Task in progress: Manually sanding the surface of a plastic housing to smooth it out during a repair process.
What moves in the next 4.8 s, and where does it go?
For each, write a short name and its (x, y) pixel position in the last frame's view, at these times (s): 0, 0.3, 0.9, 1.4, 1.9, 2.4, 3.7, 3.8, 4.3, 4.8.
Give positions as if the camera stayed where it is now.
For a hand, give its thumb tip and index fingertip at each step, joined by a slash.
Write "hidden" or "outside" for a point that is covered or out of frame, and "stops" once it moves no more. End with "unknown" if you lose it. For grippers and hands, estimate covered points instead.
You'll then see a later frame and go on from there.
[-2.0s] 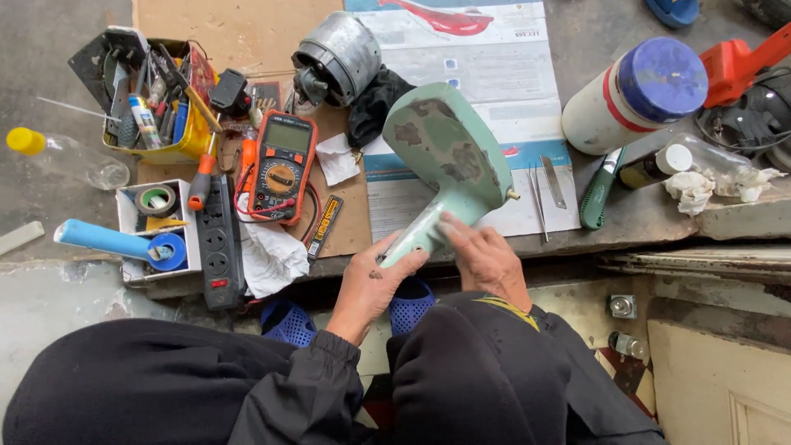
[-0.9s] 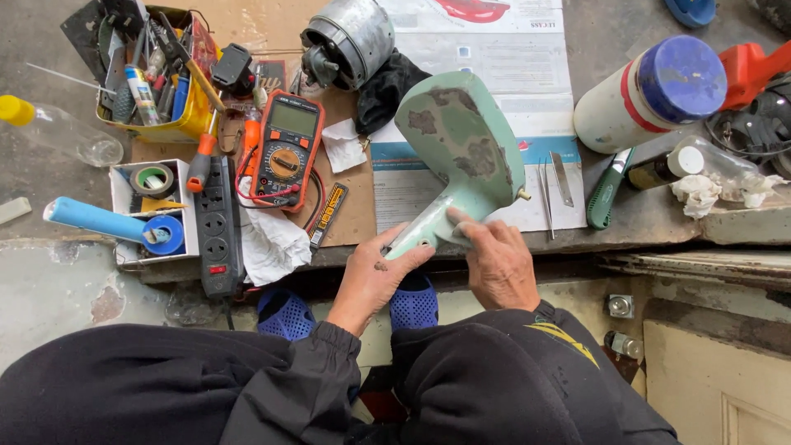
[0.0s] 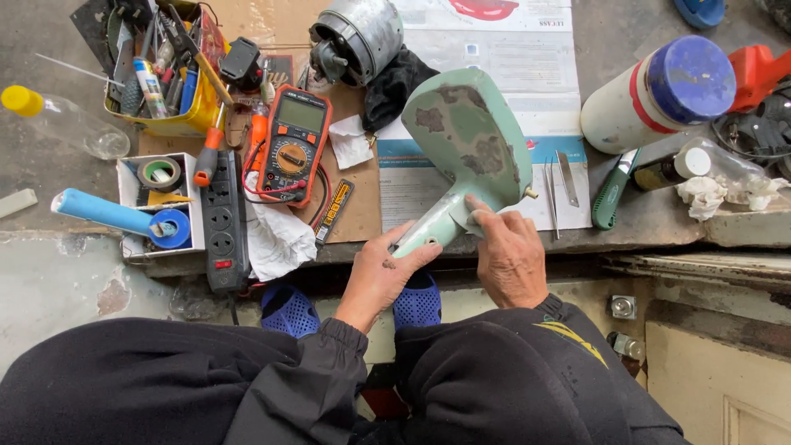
mint green housing: (467, 153) (467, 153) (466, 153) (466, 154) (466, 152) (464, 152) (481, 157) (490, 158) (527, 158) (527, 159)
small piece of sandpaper: (467, 215) (472, 217) (458, 226) (485, 216) (474, 225) (471, 226) (459, 243) (476, 228) stops
left hand: (446, 243)/(414, 218) (447, 246)/(415, 224) (447, 246)/(419, 224) (449, 248)/(420, 225) (449, 247)/(420, 224) (450, 248)/(421, 225) (453, 255)/(424, 225) (455, 260)/(426, 227) (461, 266)/(442, 225) (455, 269)/(436, 227)
right hand: (489, 236)/(475, 219) (493, 236)/(477, 221) (474, 245)/(459, 229) (496, 233)/(490, 219) (491, 246)/(475, 223) (491, 245)/(477, 229) (481, 258)/(465, 245) (502, 244)/(487, 234) (509, 244)/(491, 228) (500, 240)/(484, 222)

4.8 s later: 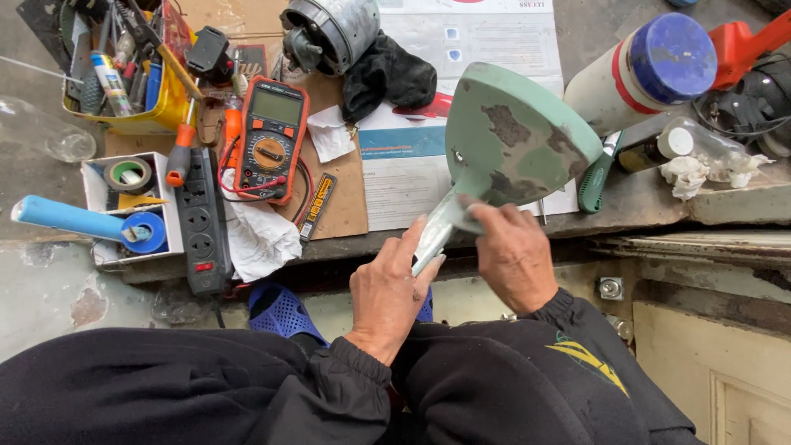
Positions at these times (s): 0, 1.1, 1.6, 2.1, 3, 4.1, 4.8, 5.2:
mint green housing: (509, 148) (433, 151) (434, 152) (436, 148) (430, 140) (436, 136) (437, 129) (439, 123)
small piece of sandpaper: (463, 215) (433, 222) (435, 235) (436, 230) (434, 219) (443, 212) (447, 200) (468, 187)
left hand: (442, 262)/(421, 220) (438, 265)/(412, 243) (450, 267)/(427, 255) (450, 268)/(427, 255) (429, 232)/(414, 232) (430, 224)/(421, 227) (426, 218)/(418, 245) (426, 213)/(416, 251)
right hand: (487, 230)/(470, 213) (459, 233)/(432, 210) (462, 248)/(435, 227) (466, 246)/(438, 221) (453, 238)/(431, 213) (453, 231)/(437, 207) (457, 222)/(442, 198) (477, 205)/(465, 178)

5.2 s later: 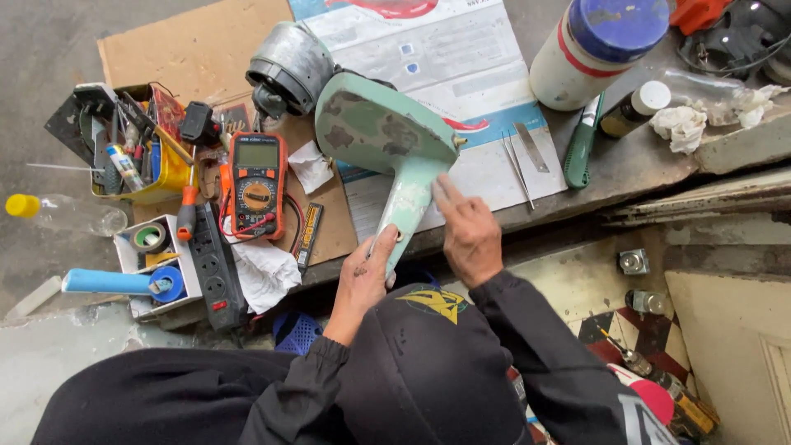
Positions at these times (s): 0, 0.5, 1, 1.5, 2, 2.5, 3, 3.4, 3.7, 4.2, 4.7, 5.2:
mint green housing: (393, 141) (395, 143) (396, 142) (397, 140) (395, 140) (392, 140) (387, 144) (378, 146) (373, 148) (374, 153) (376, 150) (387, 147)
small piece of sandpaper: (439, 193) (428, 200) (411, 222) (426, 209) (427, 209) (426, 217) (435, 212) (436, 223) (440, 221) (453, 210) (443, 226) (440, 199)
left hand: (397, 226)/(400, 263) (397, 225)/(400, 254) (395, 222)/(392, 237) (401, 221)/(393, 233) (399, 223)/(400, 243) stops
right hand: (452, 208)/(433, 186) (440, 221)/(424, 197) (424, 244)/(402, 225) (445, 226)/(422, 204) (447, 229)/(426, 200) (454, 230)/(425, 202) (459, 229)/(433, 198) (456, 244)/(431, 213) (457, 244)/(436, 213) (471, 231)/(450, 195) (465, 247)/(434, 220) (451, 217)/(437, 192)

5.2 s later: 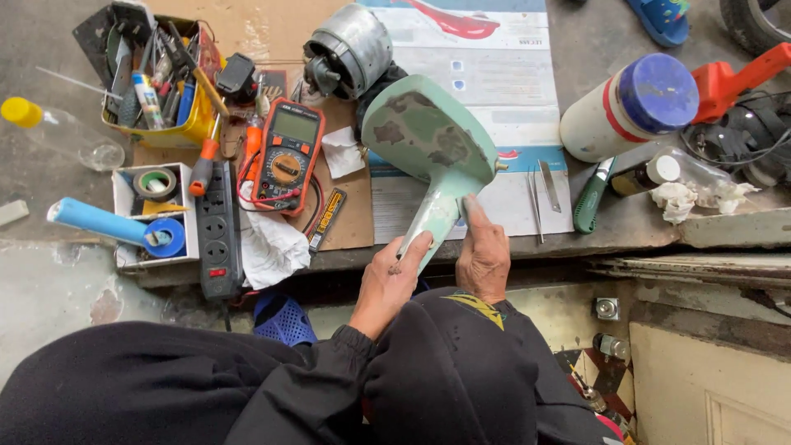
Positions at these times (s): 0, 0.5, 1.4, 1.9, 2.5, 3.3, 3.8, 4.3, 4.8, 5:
mint green housing: (435, 146) (438, 143) (450, 128) (468, 162) (471, 152) (503, 150) (503, 149) (503, 136) (496, 143) (490, 145)
small piece of sandpaper: (466, 209) (448, 222) (464, 184) (507, 232) (462, 213) (439, 224) (426, 213) (438, 189) (425, 206) (421, 214)
left hand: (430, 234)/(418, 243) (433, 228)/(425, 249) (436, 210)/(401, 197) (465, 140)/(441, 134) (460, 128)/(439, 112) (504, 142)/(502, 133) (493, 107)/(488, 133) (496, 71)/(497, 124) (461, 50)/(487, 105) (458, 50)/(483, 105)
right hand: (471, 228)/(466, 201) (455, 242)/(449, 210) (478, 211)/(465, 176) (510, 249)/(511, 219) (473, 208)/(466, 211) (433, 195)/(439, 224) (422, 181)/(434, 207) (438, 159)/(450, 182) (428, 175)/(442, 201) (424, 184)/(439, 211)

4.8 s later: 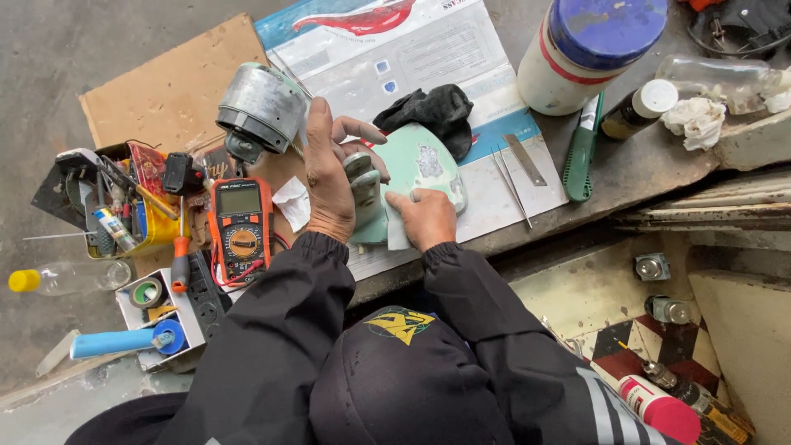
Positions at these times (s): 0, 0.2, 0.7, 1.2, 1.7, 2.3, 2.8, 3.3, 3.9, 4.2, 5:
mint green housing: (402, 176) (397, 178) (400, 178) (395, 174) (393, 186) (384, 185) (384, 186) (371, 199) (367, 197) (366, 195) (360, 204)
small piece of sandpaper: (397, 227) (396, 237) (394, 225) (394, 210) (444, 189) (398, 208) (401, 201) (405, 206) (406, 201) (398, 208) (406, 191)
left hand: (313, 107)/(383, 136) (311, 108)/(378, 136) (319, 109)/(380, 139) (317, 108)/(379, 140) (323, 107)/(381, 134) (319, 109)/(376, 142) (324, 107)/(379, 146) (320, 112)/(381, 144) (322, 118)/(381, 144) (327, 122)/(385, 148) (324, 127)/(378, 142)
right hand: (390, 196)/(412, 216) (389, 206)/(414, 227) (388, 192)/(411, 213) (389, 181)/(407, 200) (442, 189)/(447, 166) (415, 224)/(393, 211) (420, 211)/(397, 189) (418, 223)/(395, 204) (433, 213)/(402, 193) (413, 220)/(393, 205) (422, 200)/(400, 186)

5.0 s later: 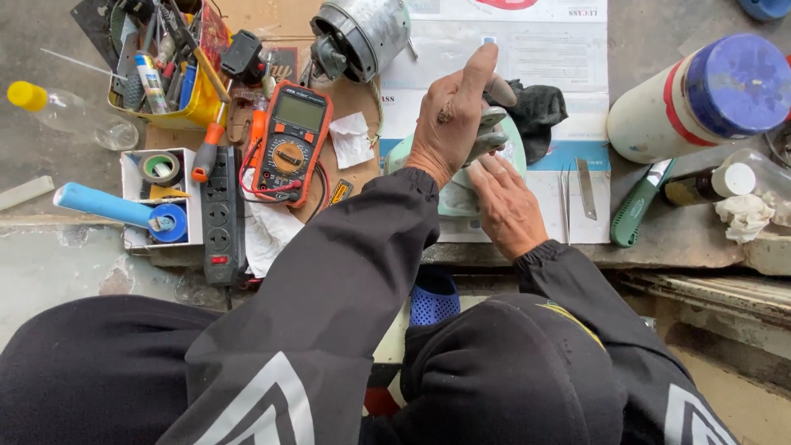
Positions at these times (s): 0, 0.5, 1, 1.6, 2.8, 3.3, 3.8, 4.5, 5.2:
mint green housing: (467, 163) (473, 158) (479, 161) (472, 157) (473, 161) (473, 159) (475, 155) (479, 155) (502, 162)
small piece of sandpaper: (473, 173) (467, 177) (471, 197) (487, 167) (494, 170) (499, 152) (487, 174) (492, 139) hidden
left hand: (486, 66)/(510, 109) (486, 62)/(511, 96) (489, 57)/(509, 102) (491, 46)/(509, 98) (490, 54)/(508, 99) (489, 53)/(509, 97) (488, 56)/(510, 97) (476, 58)/(500, 94) (467, 59)/(498, 116)
right hand: (485, 188)/(470, 166) (483, 201)/(462, 169) (490, 216)/(465, 192) (478, 184)/(481, 161) (496, 195)/(490, 166) (499, 171)/(495, 150) (499, 214)/(485, 169) (491, 163)/(485, 136) (553, 203)/(559, 162)

